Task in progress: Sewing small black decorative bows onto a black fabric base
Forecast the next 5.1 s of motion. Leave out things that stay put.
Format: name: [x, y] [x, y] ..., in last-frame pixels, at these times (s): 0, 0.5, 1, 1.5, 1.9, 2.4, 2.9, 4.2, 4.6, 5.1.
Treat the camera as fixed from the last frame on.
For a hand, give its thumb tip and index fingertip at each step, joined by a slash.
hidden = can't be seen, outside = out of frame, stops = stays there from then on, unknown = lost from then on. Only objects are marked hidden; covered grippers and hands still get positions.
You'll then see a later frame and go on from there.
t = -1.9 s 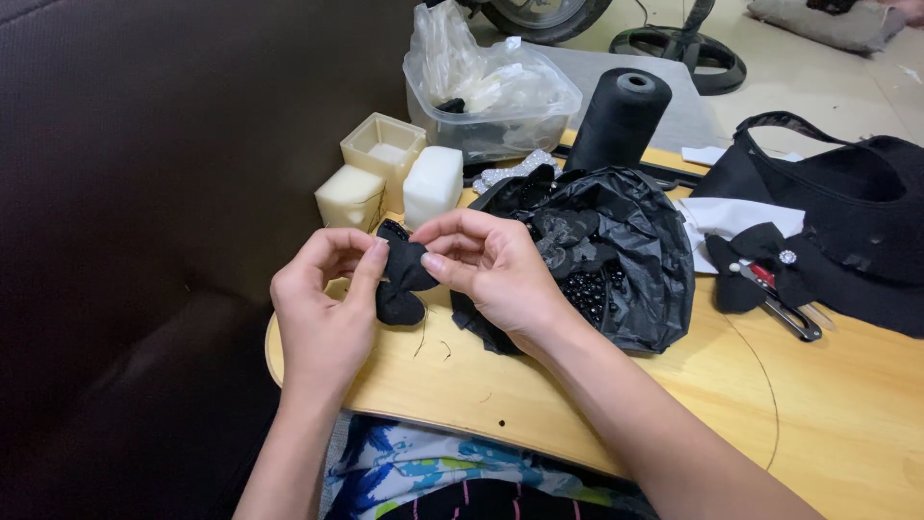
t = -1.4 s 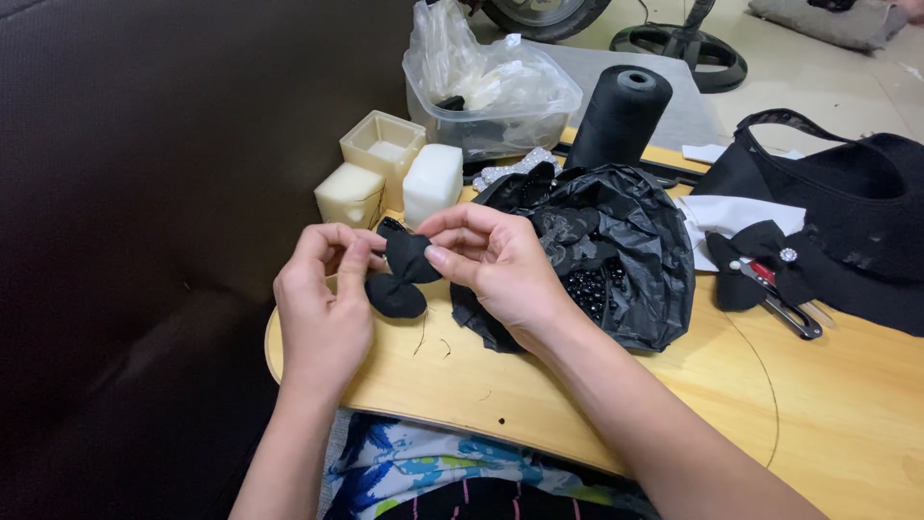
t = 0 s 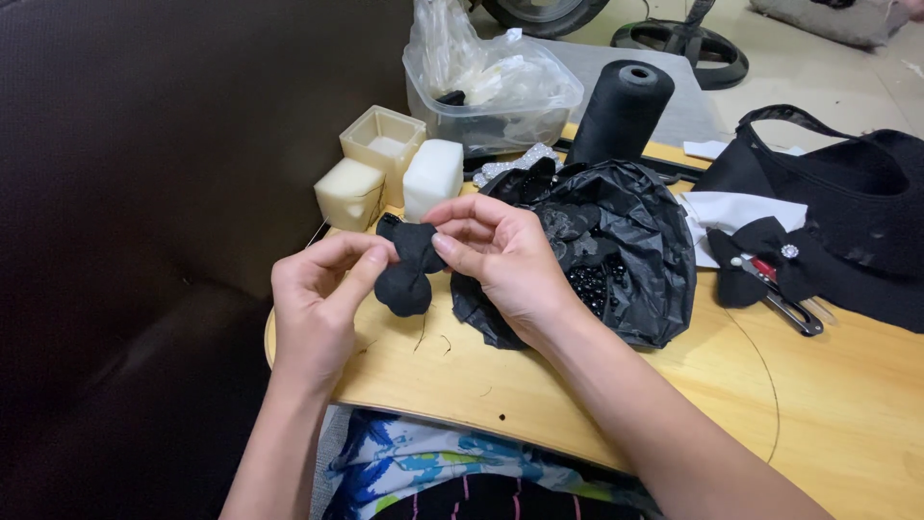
black fabric bow: [410, 267] [412, 274] [406, 275] [408, 244] [386, 243] [393, 261] [405, 232] [390, 224] [391, 233] [399, 239]
left hand: [384, 250]/[397, 254] [393, 263]/[397, 261] [384, 259]/[390, 267] [415, 259]/[401, 228] [387, 250]/[370, 223] [395, 266]/[391, 240] [429, 231]/[406, 224] [412, 240]/[411, 229] [418, 251]/[413, 247] [423, 260]/[416, 254]
right hand: [431, 241]/[427, 215] [429, 245]/[424, 219] [429, 249]/[424, 221] [439, 227]/[443, 200] [433, 231]/[437, 211] [425, 237]/[426, 247] [443, 209]/[441, 232] [426, 240]/[425, 232] [428, 239]/[426, 226] [437, 238]/[427, 242]

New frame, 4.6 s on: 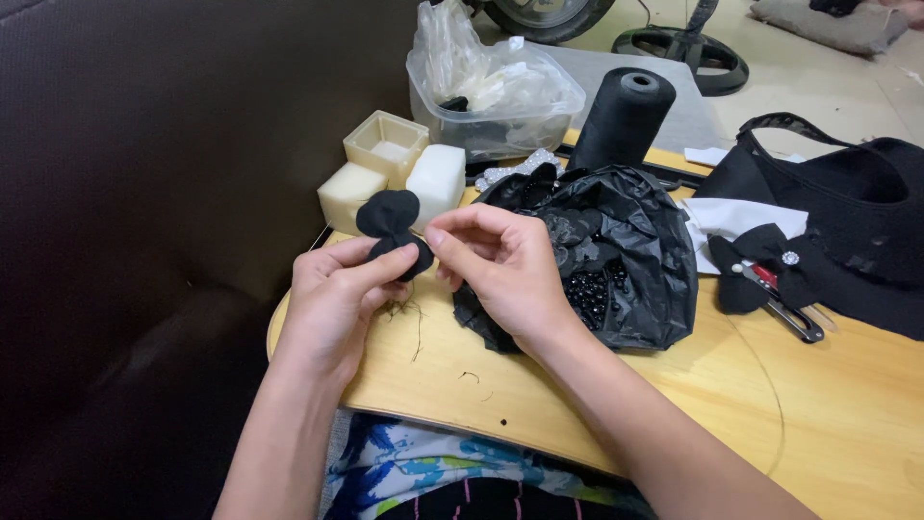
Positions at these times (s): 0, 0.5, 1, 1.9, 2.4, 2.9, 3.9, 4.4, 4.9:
black fabric bow: [394, 234] [402, 240] [398, 245] [402, 244] [409, 238] [414, 234] [376, 235] [401, 246] [395, 263]
sewing needle with black thread: [420, 234] [427, 237] [454, 219] hidden hidden hidden [410, 248] stops
left hand: [420, 252]/[415, 248] [426, 261]/[419, 255] [420, 266]/[415, 261] [414, 266]/[414, 265] [418, 259]/[418, 259] [425, 257]/[423, 252] [397, 256]/[390, 253] [417, 276]/[416, 272] [403, 289]/[405, 286]
right hand: [431, 240]/[428, 228] [440, 239]/[430, 243] [465, 228]/[455, 231] [431, 254]/[425, 256] [437, 248]/[433, 251] [444, 251]/[439, 244] [419, 259]/[414, 249] [427, 254]/[429, 266] [501, 215]/[500, 224]

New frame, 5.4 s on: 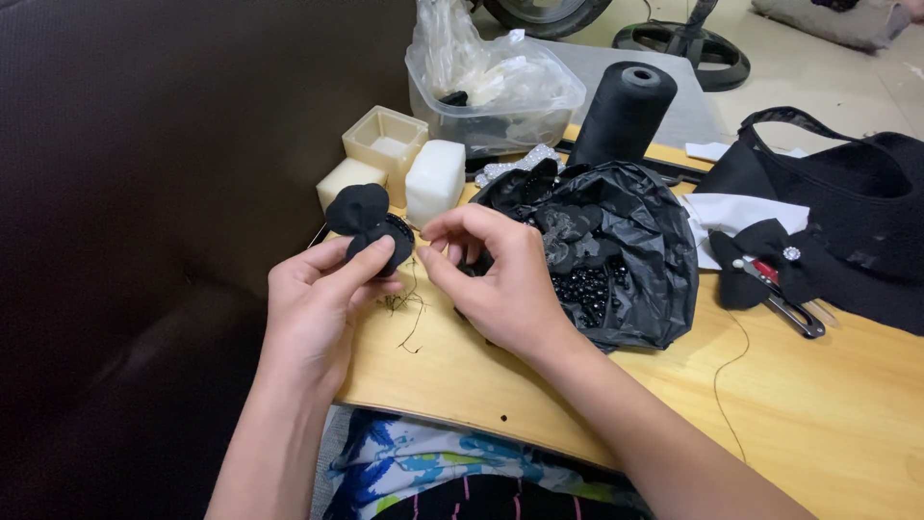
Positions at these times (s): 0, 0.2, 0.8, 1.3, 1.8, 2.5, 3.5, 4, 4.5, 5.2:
black fabric bow: [368, 228] [372, 232] [391, 249] [368, 235] [365, 237] [360, 235] [405, 239] [416, 210] stops
left hand: [390, 244]/[389, 247] [395, 250]/[390, 253] [416, 272]/[407, 271] [386, 253]/[383, 256] [386, 253]/[383, 256] [380, 252]/[376, 254] [411, 261]/[406, 278] [349, 230]/[374, 241] [388, 253]/[400, 249] [397, 257]/[402, 254]
right hand: [422, 256]/[422, 245] [433, 248]/[423, 260] [440, 241]/[428, 248] [427, 253]/[410, 249] [430, 255]/[419, 254] [429, 259]/[421, 254] [439, 229]/[431, 240] [449, 214]/[441, 226] stops

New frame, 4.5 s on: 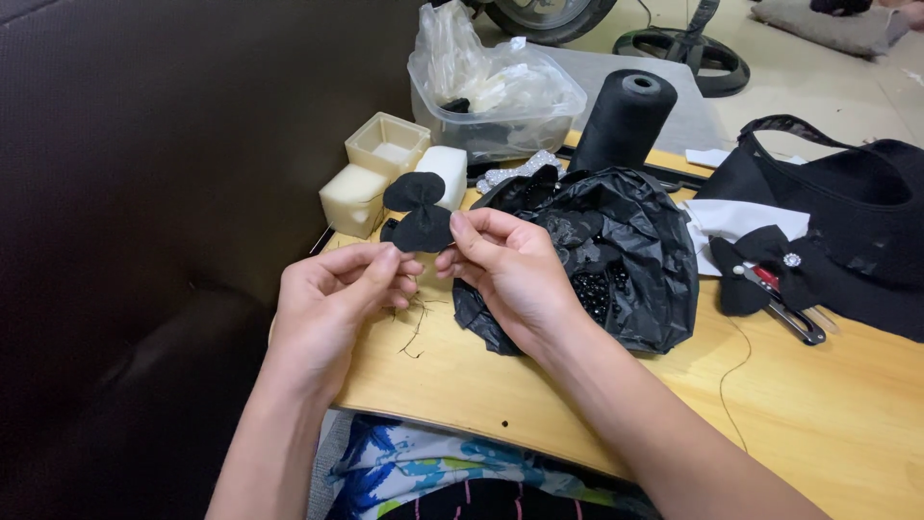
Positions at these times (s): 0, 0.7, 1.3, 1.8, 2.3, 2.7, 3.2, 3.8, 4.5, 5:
black fabric bow: [419, 211] [417, 212] [433, 201] [420, 210] [430, 205] [429, 203] [411, 216] [403, 224] [394, 238] [385, 245]
sewing needle with black thread: hidden hidden hidden hidden hidden hidden hidden [443, 230] [420, 235] [410, 259]
left hand: [392, 254]/[404, 251] [400, 258]/[405, 255] [384, 255]/[387, 255] [408, 256]/[404, 242] [399, 256]/[399, 256] [413, 302]/[385, 253] [386, 243]/[395, 238] [379, 243]/[385, 239] [382, 233]/[401, 249] [387, 244]/[394, 267]
right hand: [455, 213]/[445, 227] [453, 215]/[443, 227] [468, 209]/[458, 219] [455, 211]/[445, 225] [464, 212]/[455, 222] [465, 209]/[454, 219] [448, 219]/[439, 231] [454, 216]/[451, 217] [432, 247]/[429, 231] [420, 259]/[418, 266]

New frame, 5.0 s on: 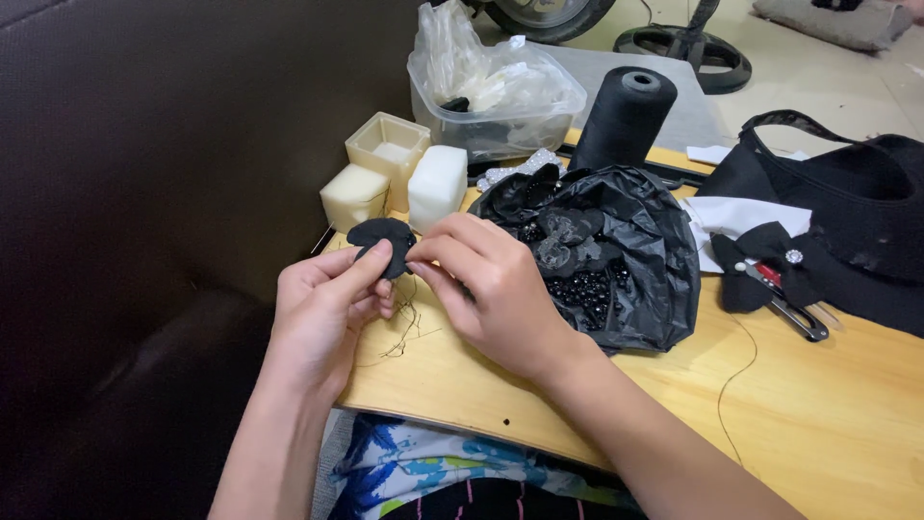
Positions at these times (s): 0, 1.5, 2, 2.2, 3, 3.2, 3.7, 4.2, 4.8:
black fabric bow: [381, 246] [385, 233] [381, 233] [380, 232] [384, 233] [386, 236] [413, 252] [433, 233] [421, 237]
left hand: [384, 244]/[392, 267] [369, 242]/[390, 256] [365, 244]/[388, 254] [368, 247]/[389, 253] [373, 253]/[396, 249] [370, 253]/[394, 250] [367, 236]/[403, 265] [372, 234]/[385, 275] [390, 241]/[406, 278]
right hand: [416, 259]/[414, 266] [438, 270]/[429, 241] [420, 259]/[417, 256] [429, 246]/[420, 242] [424, 248]/[423, 256] [450, 235]/[447, 236] [426, 250]/[412, 249] [458, 217]/[450, 236] [458, 211]/[439, 243]

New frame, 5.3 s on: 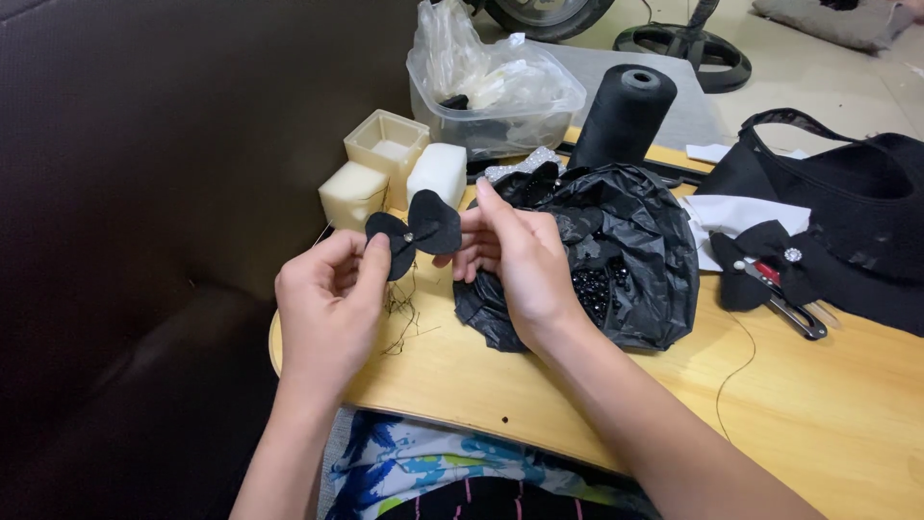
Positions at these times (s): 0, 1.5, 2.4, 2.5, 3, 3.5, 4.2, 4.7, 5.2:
black fabric bow: [411, 234] [417, 246] [415, 252] [423, 247] [457, 211] [444, 223] [423, 250] [426, 247] [442, 239]
left hand: [377, 240]/[394, 269] [388, 260]/[385, 274] [375, 272]/[385, 277] [381, 273]/[389, 276] [378, 276]/[384, 264] [387, 242]/[392, 238] [382, 245]/[386, 267] [381, 230]/[393, 242] [407, 220]/[424, 239]
right hand: [486, 186]/[441, 229] [438, 238]/[431, 251] [434, 242]/[427, 259] [441, 237]/[434, 255] [478, 206]/[471, 225] [463, 216]/[460, 234] [440, 241]/[443, 265] [441, 236]/[443, 260] [455, 211]/[457, 234]

